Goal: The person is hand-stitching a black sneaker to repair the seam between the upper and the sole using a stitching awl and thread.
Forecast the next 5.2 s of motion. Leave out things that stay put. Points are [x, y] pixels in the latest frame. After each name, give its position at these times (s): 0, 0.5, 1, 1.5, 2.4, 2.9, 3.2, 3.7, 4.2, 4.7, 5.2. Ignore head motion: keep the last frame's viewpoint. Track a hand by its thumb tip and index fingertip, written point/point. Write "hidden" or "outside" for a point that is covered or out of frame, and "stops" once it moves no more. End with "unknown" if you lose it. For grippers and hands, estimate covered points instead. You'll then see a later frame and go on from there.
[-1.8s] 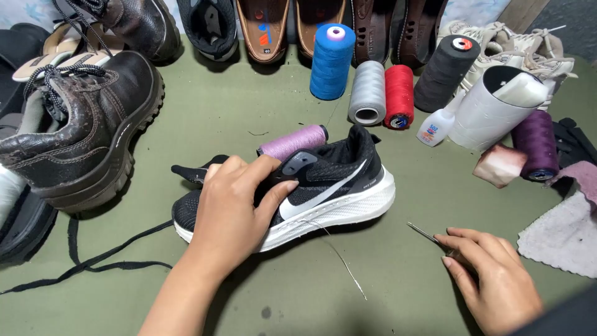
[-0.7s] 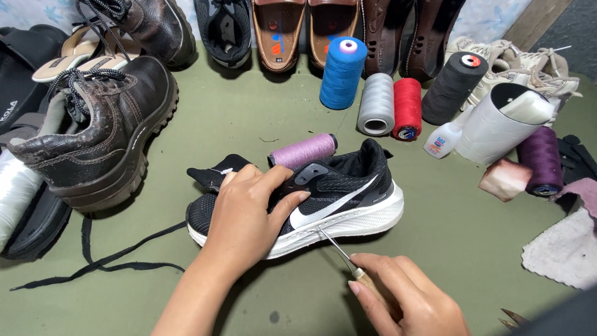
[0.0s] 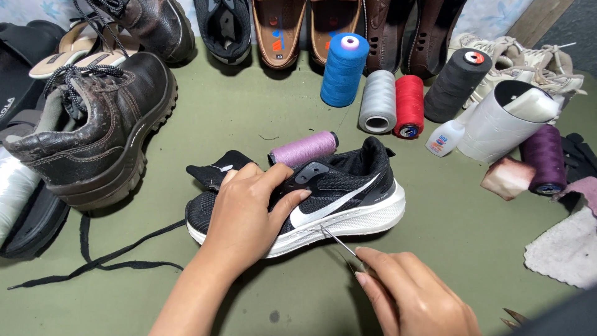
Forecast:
black sneaker with white sole: [305, 202] [304, 202] [302, 202] [299, 206] [300, 225] [300, 230] [305, 233] [305, 236] [307, 235] [305, 229] [300, 230]
wooden-handled stitching awl: [369, 268] [364, 268] [354, 275] [353, 276] [364, 280] [373, 285] hidden hidden hidden hidden hidden
white stitching thread: [342, 258] [342, 258] [342, 258] [342, 258] [342, 258] [195, 249] [211, 219] [214, 220] [222, 205] [221, 211] [214, 223]
left hand: [304, 194]/[289, 182] [304, 194]/[286, 188] [321, 237]/[300, 218] [307, 231]/[293, 247] [340, 290]/[321, 254] [288, 259]/[300, 236] [295, 245]/[293, 241] [290, 245]/[291, 247] [301, 242]/[299, 243] [300, 244]/[297, 246] [303, 243]/[295, 254]
right hand: [371, 269]/[360, 251] [395, 266]/[356, 252] [356, 281]/[348, 257] [346, 276]/[338, 260] [353, 283]/[355, 237] [358, 282]/[358, 272] [356, 281]/[359, 276] [359, 277]/[361, 282] [371, 275]/[359, 280] [369, 271]/[352, 268] [352, 273]/[349, 257]

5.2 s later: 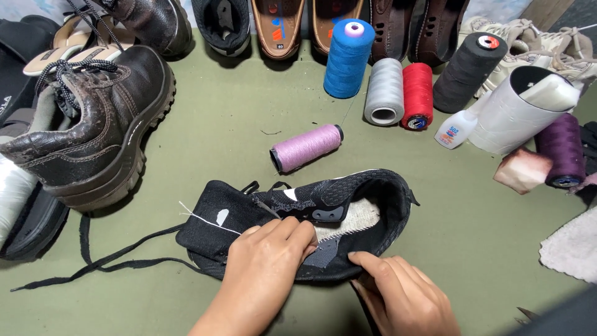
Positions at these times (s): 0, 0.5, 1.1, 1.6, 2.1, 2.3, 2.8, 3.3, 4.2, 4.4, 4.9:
black sneaker with white sole: [304, 227] [302, 221] [302, 233] [301, 227] [296, 214] [295, 207] [298, 190] [297, 198] [294, 215] [300, 221] [306, 221]
wooden-handled stitching awl: hidden [359, 277] [367, 292] [363, 284] [366, 275] [374, 273] [382, 261] [382, 261] [379, 269] [372, 267] [359, 291]
white stitching thread: [213, 224] [213, 223] [210, 253] [208, 240] [208, 240] [208, 240] [208, 240] [327, 268] [336, 292] stops
left hand: [307, 240]/[299, 251] [314, 243]/[310, 246] [303, 265]/[318, 257] [311, 281]/[316, 255] [308, 253]/[301, 243] [310, 245]/[303, 233] [311, 224]/[285, 230] [316, 232]/[294, 235] [315, 243]/[300, 260] [321, 239]/[309, 271] [319, 241]/[311, 266]
right hand: [359, 271]/[355, 255] [356, 282]/[346, 227] [359, 291]/[352, 266] [352, 282]/[354, 243] [355, 276]/[370, 233] [366, 280]/[374, 261] [343, 288]/[343, 252] [319, 283]/[316, 255] [367, 271]/[375, 250] [355, 271]/[362, 257] [340, 291]/[356, 296]

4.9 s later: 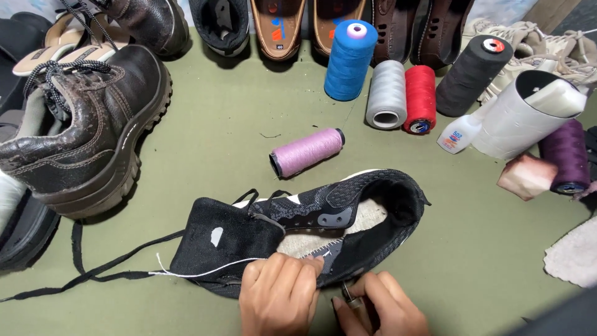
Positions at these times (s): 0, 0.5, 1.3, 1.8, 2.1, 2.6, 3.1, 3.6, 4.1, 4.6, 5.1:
black sneaker with white sole: [303, 233] [296, 228] [305, 222] [306, 218] [306, 216] [305, 226] [304, 226] [304, 229] [304, 226] stops
wooden-handled stitching awl: [357, 306] [357, 308] [359, 312] [370, 317] [384, 292] [426, 302] [401, 282] [393, 270] [384, 293] [361, 307] [353, 310]
white stitching thread: [210, 271] [210, 271] [210, 271] [210, 271] [210, 271] [210, 271] [210, 271] [210, 271] [210, 271] [210, 271] [337, 284]
left hand: [316, 255]/[308, 281] [304, 255]/[312, 267] [311, 266]/[310, 253] [322, 258]/[315, 237] [328, 263]/[310, 232] [302, 218]/[285, 212] [300, 217]/[288, 214] [302, 220]/[284, 227] [300, 215]/[285, 223] [299, 212]/[286, 215] [300, 213]/[285, 218]
right hand: [338, 302]/[354, 308] [357, 295]/[356, 310] [355, 301]/[359, 310] [348, 300]/[358, 302] [367, 289]/[373, 281] [396, 289]/[391, 270] [381, 273]/[376, 264] [377, 269]/[371, 256] [358, 283]/[355, 272] [339, 298]/[337, 283] [337, 299]/[338, 288]

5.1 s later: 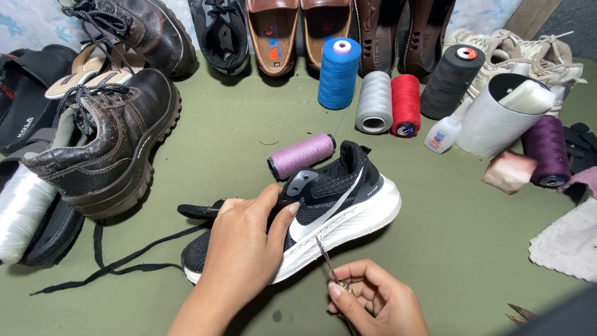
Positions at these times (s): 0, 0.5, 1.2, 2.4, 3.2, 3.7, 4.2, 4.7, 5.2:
black sneaker with white sole: [298, 217] [298, 214] [298, 215] [298, 214] [298, 213] [296, 214] [300, 219] [304, 246] [304, 251]
wooden-handled stitching awl: [343, 293] [346, 293] [349, 286] [342, 290] [344, 297] [401, 291] [475, 266] [481, 276] [481, 276]
white stitching thread: [328, 271] [332, 263] [328, 260] [330, 259] [332, 257] [371, 222] [371, 222] [347, 275] [350, 275]
left hand: [294, 206]/[281, 212] [294, 205]/[283, 208] [294, 206]/[284, 205] [293, 203]/[285, 204] [293, 201]/[283, 209] [294, 204]/[284, 204] [297, 210]/[282, 223] [315, 259]/[310, 258] [303, 257]/[324, 258]
right hand: [333, 289]/[334, 280] [335, 289]/[337, 282] [343, 285]/[338, 276] [333, 286]/[335, 279] [336, 290]/[337, 283] [399, 265]/[394, 256] [446, 249]/[459, 223] [363, 279]/[366, 275] [367, 279]/[368, 283]

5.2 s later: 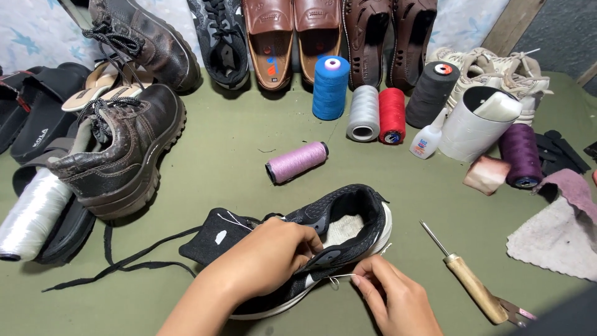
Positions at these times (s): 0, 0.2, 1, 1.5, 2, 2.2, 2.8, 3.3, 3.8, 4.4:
black sneaker with white sole: [298, 250] [300, 250] [296, 250] [294, 242] [293, 225] [293, 226] [296, 242] [294, 246] stops
white stitching thread: [343, 276] [342, 276] [335, 270] [329, 243] [331, 225] [331, 228] [340, 245] [344, 255] [351, 256] [344, 263]
left hand: [298, 256]/[318, 257] [285, 260]/[307, 270] [306, 251]/[304, 261] [283, 223]/[288, 231] [287, 214]/[301, 215] [295, 209]/[305, 215] [291, 227]/[289, 238] [298, 233]/[296, 241] [290, 244]/[280, 247] [331, 270]/[306, 239]
right hand: [359, 278]/[360, 282] [356, 280]/[359, 271] [344, 270]/[345, 241] [334, 241]/[337, 215] [339, 222]/[340, 221] [342, 227]/[347, 230] [354, 249]/[359, 256] [352, 253]/[359, 260] [350, 257]/[353, 254] [348, 265]/[349, 256]

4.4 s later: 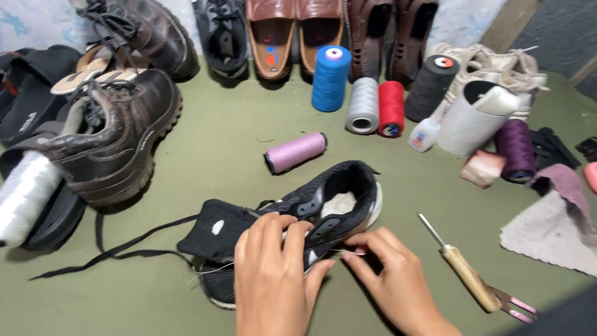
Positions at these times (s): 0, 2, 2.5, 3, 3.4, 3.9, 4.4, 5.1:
black sneaker with white sole: [291, 233] [307, 231] [306, 228] [305, 228] [308, 232] [306, 233] [307, 233] [314, 244]
wooden-handled stitching awl: [460, 264] [460, 264] [460, 264] [461, 263] [458, 261] [409, 276] [387, 255] [380, 285]
white stitching thread: [343, 251] [325, 285] [312, 277] stops
left hand: [329, 259]/[306, 227] [311, 211]/[298, 224] [333, 245]/[322, 208] [330, 245]/[320, 207] [328, 252]/[325, 207] [327, 255]/[322, 209] [328, 256]/[321, 212] [337, 270]/[324, 214]
right hand: [346, 255]/[347, 246] [280, 330]/[302, 274] [293, 312]/[307, 268] [448, 269]/[457, 234] [461, 268]/[452, 239] [415, 288]/[410, 266] [393, 265]/[377, 253] [387, 279]/[381, 267]

